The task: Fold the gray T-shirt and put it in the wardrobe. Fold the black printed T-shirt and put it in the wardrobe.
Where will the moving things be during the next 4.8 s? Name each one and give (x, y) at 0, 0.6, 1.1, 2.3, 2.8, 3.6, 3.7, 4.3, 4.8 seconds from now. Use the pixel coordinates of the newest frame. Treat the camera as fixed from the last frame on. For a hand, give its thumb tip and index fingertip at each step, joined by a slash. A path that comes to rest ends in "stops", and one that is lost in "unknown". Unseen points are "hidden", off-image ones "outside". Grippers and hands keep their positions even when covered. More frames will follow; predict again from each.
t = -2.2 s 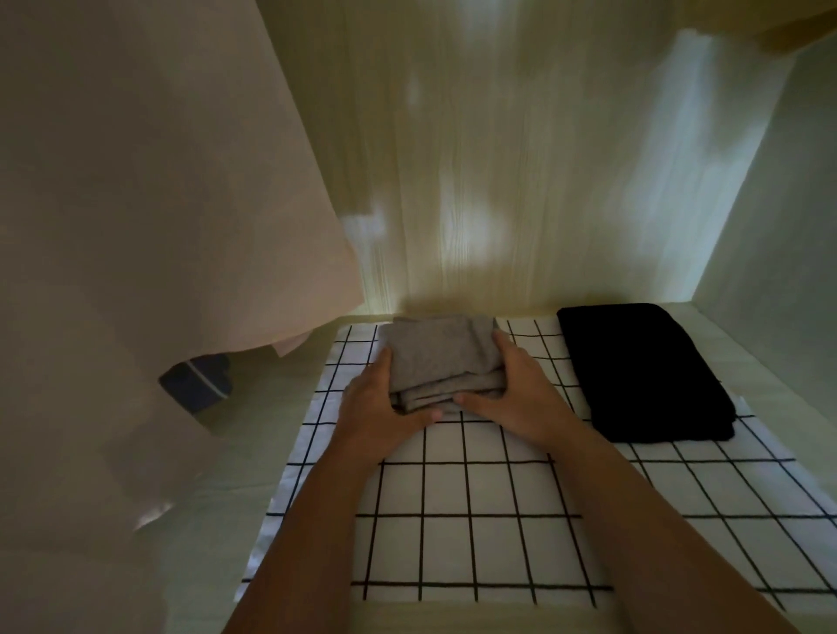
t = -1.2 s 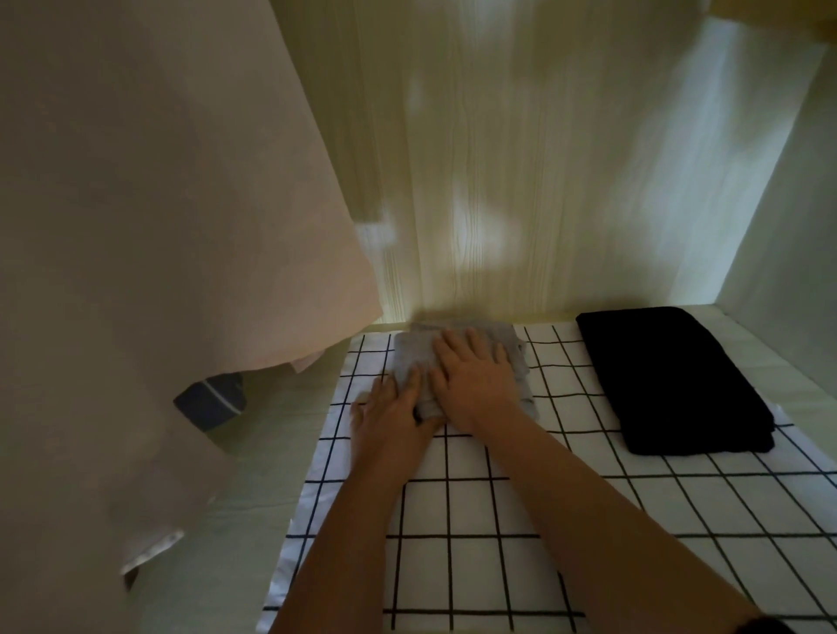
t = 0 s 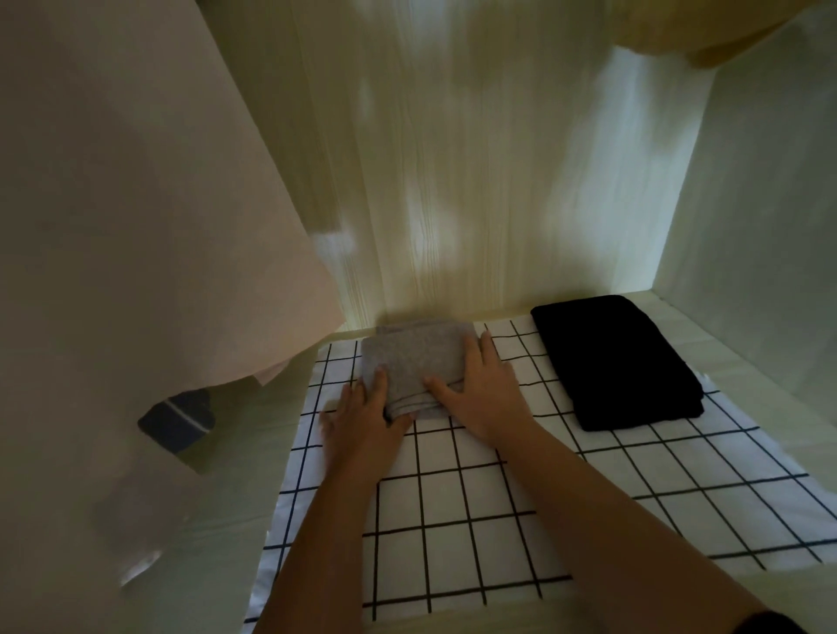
left hand: (410, 401)/(377, 355) (410, 402)/(376, 357) (424, 445)/(404, 422) unknown
right hand: (424, 375)/(470, 325) (480, 417)/(490, 367) (510, 411)/(496, 397) unknown

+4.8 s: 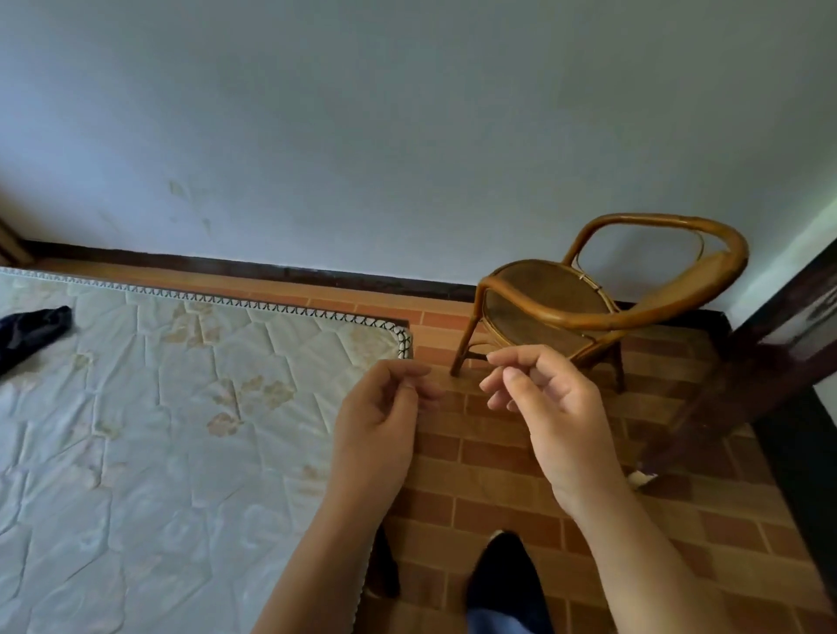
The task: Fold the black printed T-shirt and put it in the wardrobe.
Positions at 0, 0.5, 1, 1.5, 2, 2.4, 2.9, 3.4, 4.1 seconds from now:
left hand: (405, 380)/(436, 371) (452, 188)/(473, 172) (393, 114)/(406, 100) (346, 98)/(356, 85) (299, 98)/(306, 87) (291, 67)/(296, 55) (266, 68)/(271, 56) (205, 80)/(208, 69) (44, 104)/(46, 91)
right hand: (498, 368)/(483, 363) (540, 178)/(532, 170) (428, 98)/(417, 91) (376, 80)/(367, 74) (317, 79)/(311, 73) (300, 52)/(296, 46) (279, 53)/(277, 47) (220, 63)/(217, 57) (64, 84)/(57, 78)

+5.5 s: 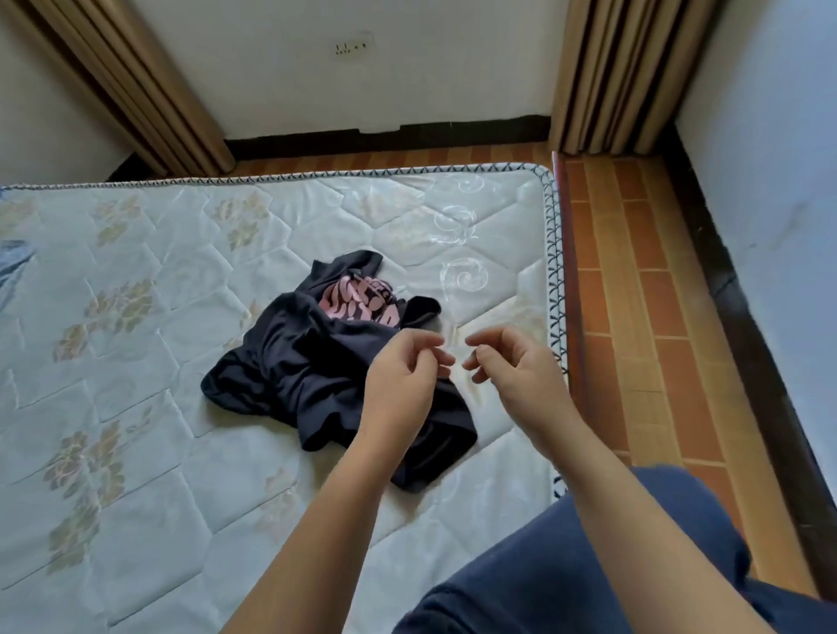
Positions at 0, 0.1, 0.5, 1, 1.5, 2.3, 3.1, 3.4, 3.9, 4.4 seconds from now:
black T-shirt with pink print: (333, 366) (333, 366) (333, 366) (325, 361) (350, 341) outside outside (819, 79) (760, 117) outside
left hand: (425, 352)/(447, 346) (386, 373)/(403, 367) (340, 412)/(331, 387) (341, 382)/(343, 384) (482, 210)/(490, 207) unknown
right hand: (477, 352)/(465, 346) (442, 373)/(428, 369) (383, 402)/(368, 400) (371, 388)/(367, 377) (443, 246)/(439, 234) unknown

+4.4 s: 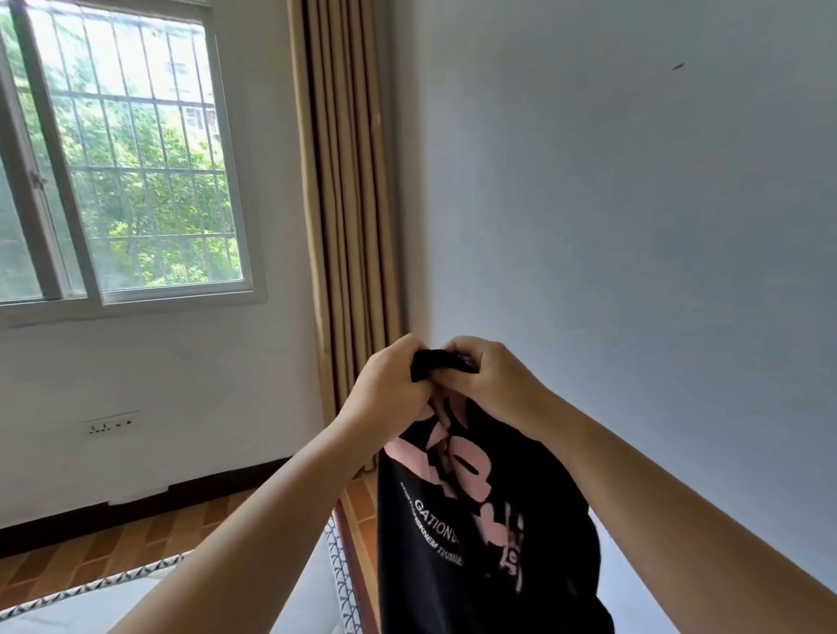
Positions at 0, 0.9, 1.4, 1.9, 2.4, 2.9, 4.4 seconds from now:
black T-shirt with pink print: (481, 516) (469, 520) (449, 506) (439, 491) (461, 488) (444, 511) (459, 544)
left hand: (422, 374)/(428, 364) (411, 399)/(422, 385) (457, 417)/(452, 392) (412, 369)/(406, 351) (345, 351)/(359, 359) (359, 351)/(373, 326) (370, 428)/(365, 427)
right hand: (425, 368)/(426, 366) (407, 389)/(416, 363) (439, 363)/(437, 363) (451, 391)/(451, 397) (536, 357)/(496, 343) (519, 363)/(496, 361) (557, 391)/(534, 385)

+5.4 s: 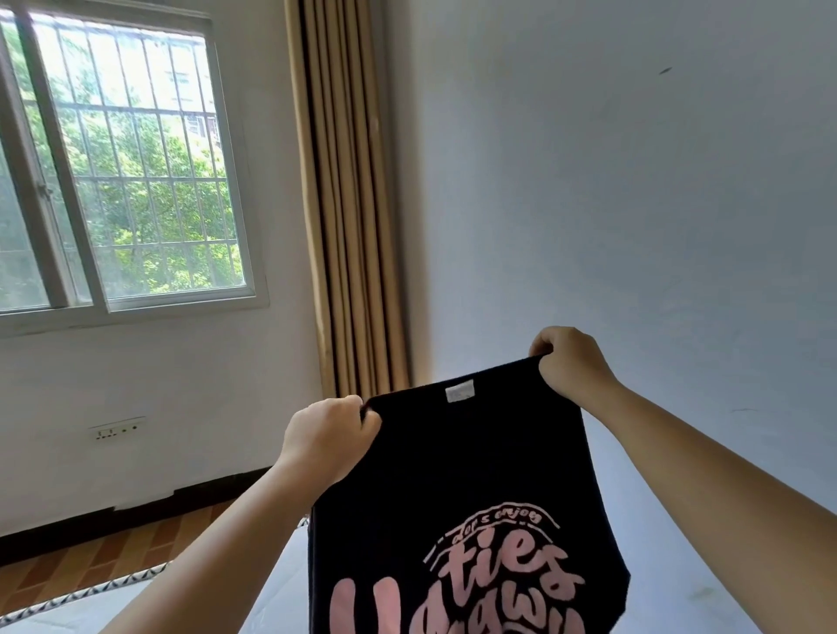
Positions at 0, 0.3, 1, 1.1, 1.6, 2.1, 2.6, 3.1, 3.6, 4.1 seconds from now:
black T-shirt with pink print: (464, 523) (474, 519) (407, 432) (400, 417) (334, 440) (315, 431) (273, 403) (187, 416) outside outside
left hand: (371, 397)/(353, 420) (354, 426)/(365, 435) (246, 296)/(274, 272) (239, 295)/(271, 275) (147, 266)/(168, 278) (108, 349)/(133, 344) (22, 208)/(51, 232) outside outside outside
right hand: (556, 359)/(530, 358) (554, 346)/(524, 340) (526, 258)/(499, 250) (506, 252)/(478, 244) (479, 272)/(488, 273) (406, 284)/(400, 288) (368, 183)/(373, 204) (267, 159)/(278, 184) (80, 140)/(105, 170) (127, 628)/(149, 628)

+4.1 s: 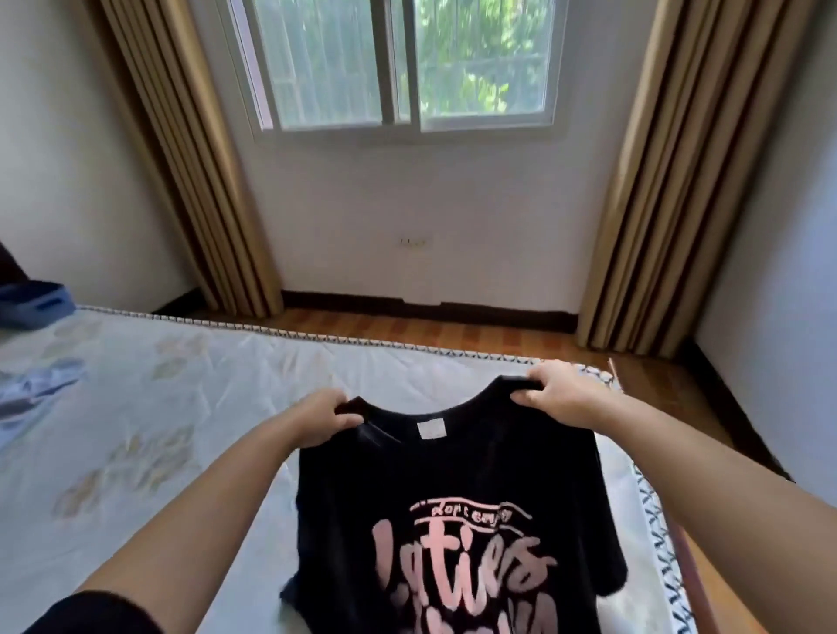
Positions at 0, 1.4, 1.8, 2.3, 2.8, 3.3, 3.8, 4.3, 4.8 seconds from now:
black T-shirt with pink print: (451, 536) (445, 521) (436, 513) (440, 520) (440, 514) stops
left hand: (361, 413)/(348, 420) (374, 414)/(376, 396) (471, 475)/(468, 471) (497, 503)/(485, 481) stops
right hand: (510, 390)/(522, 399) (529, 419)/(535, 440) (542, 494)/(542, 496) (617, 457)/(617, 466) (615, 480)/(614, 495) (629, 465)/(634, 455) (568, 421)/(564, 422) (515, 424)/(515, 416) (464, 463)/(471, 436)

